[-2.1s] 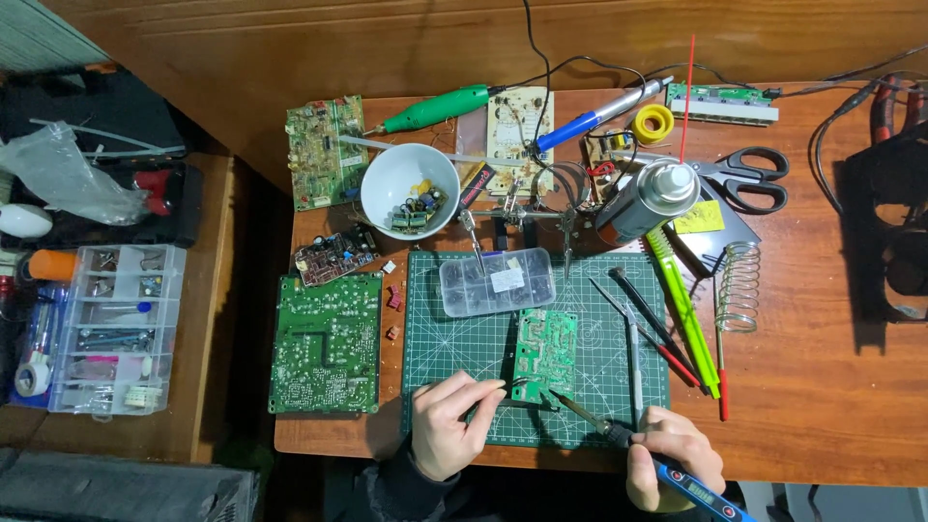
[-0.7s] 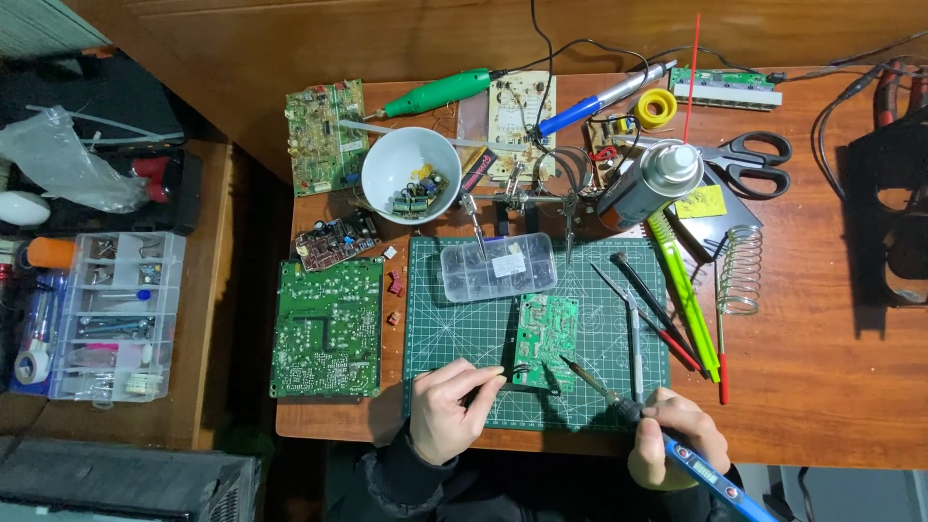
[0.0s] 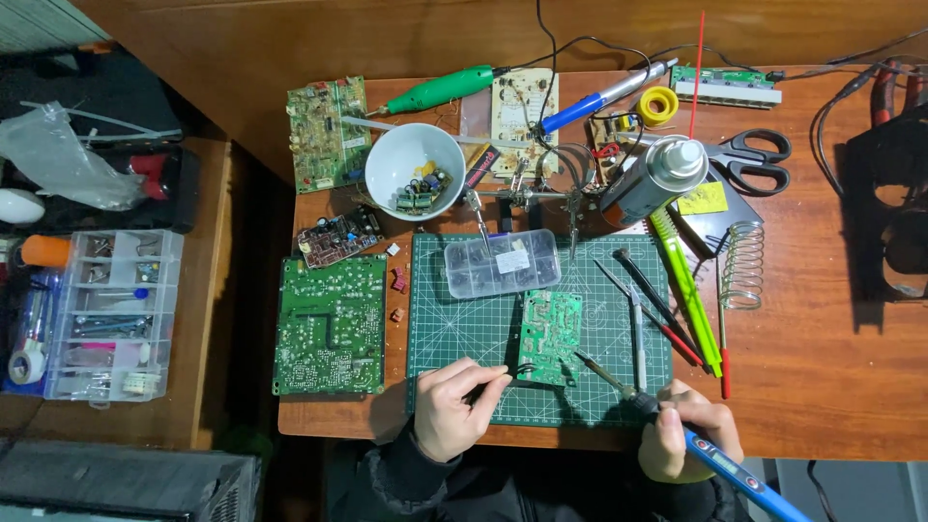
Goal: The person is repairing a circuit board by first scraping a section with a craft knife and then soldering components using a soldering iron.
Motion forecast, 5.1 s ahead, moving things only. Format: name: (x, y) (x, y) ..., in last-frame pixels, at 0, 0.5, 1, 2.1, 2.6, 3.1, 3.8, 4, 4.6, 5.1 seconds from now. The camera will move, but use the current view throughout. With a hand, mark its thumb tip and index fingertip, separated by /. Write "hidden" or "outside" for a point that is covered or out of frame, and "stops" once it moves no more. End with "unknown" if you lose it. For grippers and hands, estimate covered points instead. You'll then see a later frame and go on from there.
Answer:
blue soldering iron: (687, 436) (683, 436) (662, 439) (651, 438) stops
black tweezers: (494, 378) (495, 376) (494, 375) (495, 374) (494, 374) (494, 373) (495, 374) (496, 374) (495, 373) (481, 339)
left hand: (508, 377)/(508, 368) (509, 375)/(508, 369) (505, 371)/(505, 368) (506, 371)/(504, 369) (506, 371)/(504, 365) (506, 371)/(504, 367) (509, 372)/(506, 367) (509, 371)/(506, 366) (509, 371)/(504, 366) (475, 356)/(500, 350)
right hand: (669, 403)/(669, 420) (661, 403)/(660, 419) (635, 411)/(639, 417) (621, 407)/(630, 421) (619, 405)/(625, 418) (620, 405)/(625, 421) (621, 404)/(626, 417) (621, 405)/(628, 418) (619, 404)/(622, 411) (619, 406)/(621, 414)

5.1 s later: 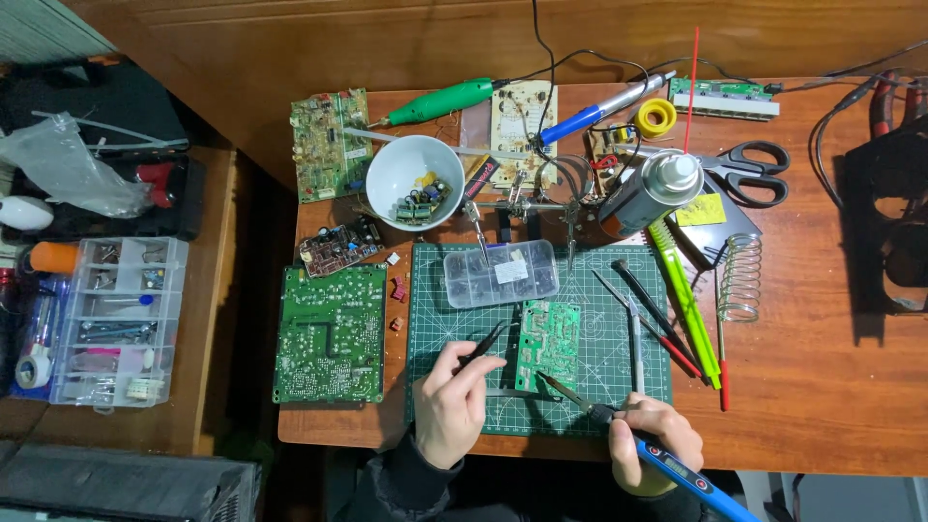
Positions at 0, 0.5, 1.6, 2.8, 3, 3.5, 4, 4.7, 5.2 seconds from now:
blue soldering iron: (644, 449) (643, 451) (649, 455) (631, 456) (625, 456) (621, 456) (618, 453) (614, 456) (611, 457)
left hand: (473, 366)/(499, 361) (526, 386)/(511, 367) (521, 375)/(509, 379) (525, 375)/(508, 385) stops
right hand: (616, 418)/(618, 426) (618, 420)/(621, 428) (631, 428)/(634, 436) (605, 430)/(611, 439) (599, 432)/(605, 438) (597, 430)/(598, 439) (597, 429)/(599, 439) (594, 429)/(597, 448) (593, 436)/(594, 447)

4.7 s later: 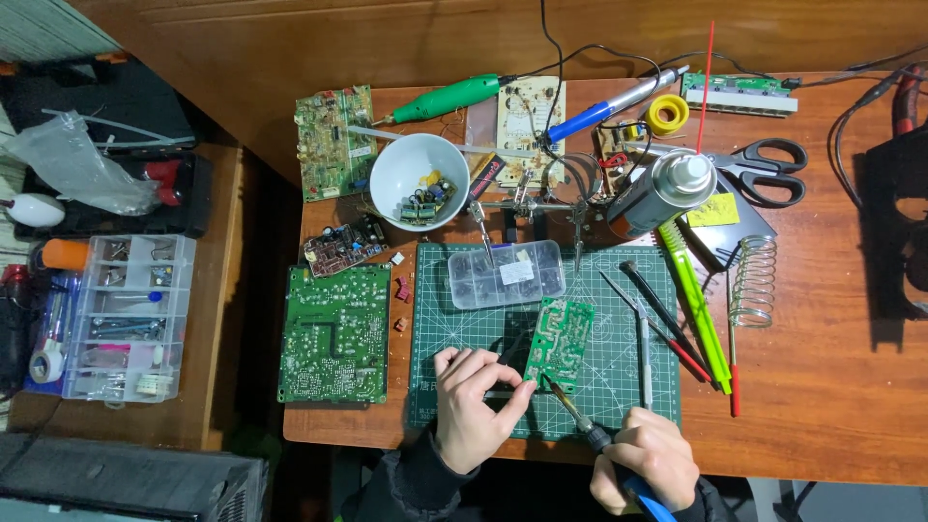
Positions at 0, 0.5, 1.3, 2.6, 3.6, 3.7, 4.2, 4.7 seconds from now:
blue soldering iron: (621, 465) (617, 467) (625, 460) (634, 457) (646, 454) (645, 454) (649, 450) (655, 448)
right hand: (600, 437)/(602, 457) (598, 444)/(600, 455) (609, 449)/(618, 452) (620, 439)/(624, 445) (623, 429)/(632, 430) (621, 428)/(631, 429) (626, 424)/(636, 422) (622, 416)/(634, 419)

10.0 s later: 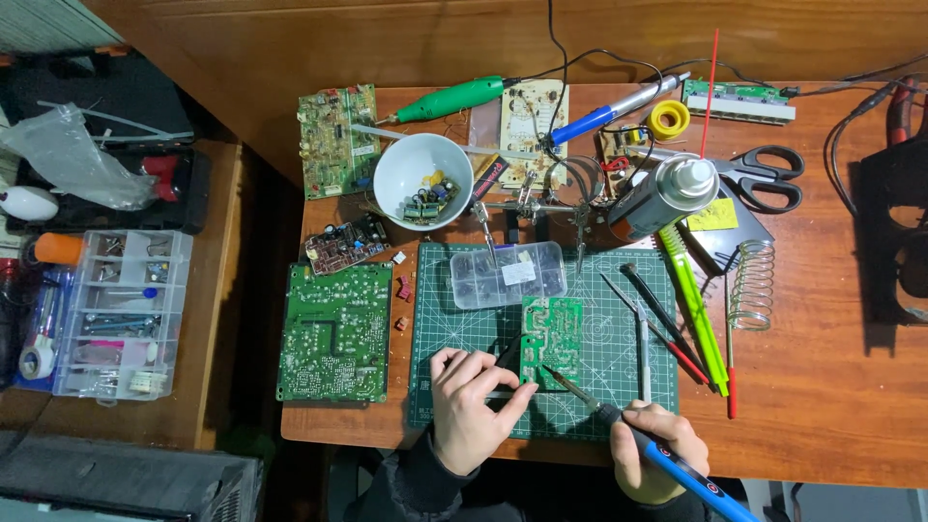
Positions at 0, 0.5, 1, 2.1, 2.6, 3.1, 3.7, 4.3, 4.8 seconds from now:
blue soldering iron: (648, 447) (652, 448) (660, 440) (649, 449) (644, 452) (633, 457) stops
left hand: (536, 383)/(513, 390) (531, 381)/(518, 368) (531, 383)/(515, 391) (536, 380)/(517, 384) stops
right hand: (618, 420)/(629, 416) (620, 419)/(628, 417) (632, 424)/(639, 412) (621, 417)/(629, 419) (623, 426)/(631, 428) (611, 435)/(617, 432) (609, 436)/(614, 435) (604, 434)/(612, 433) (602, 433)/(610, 432)

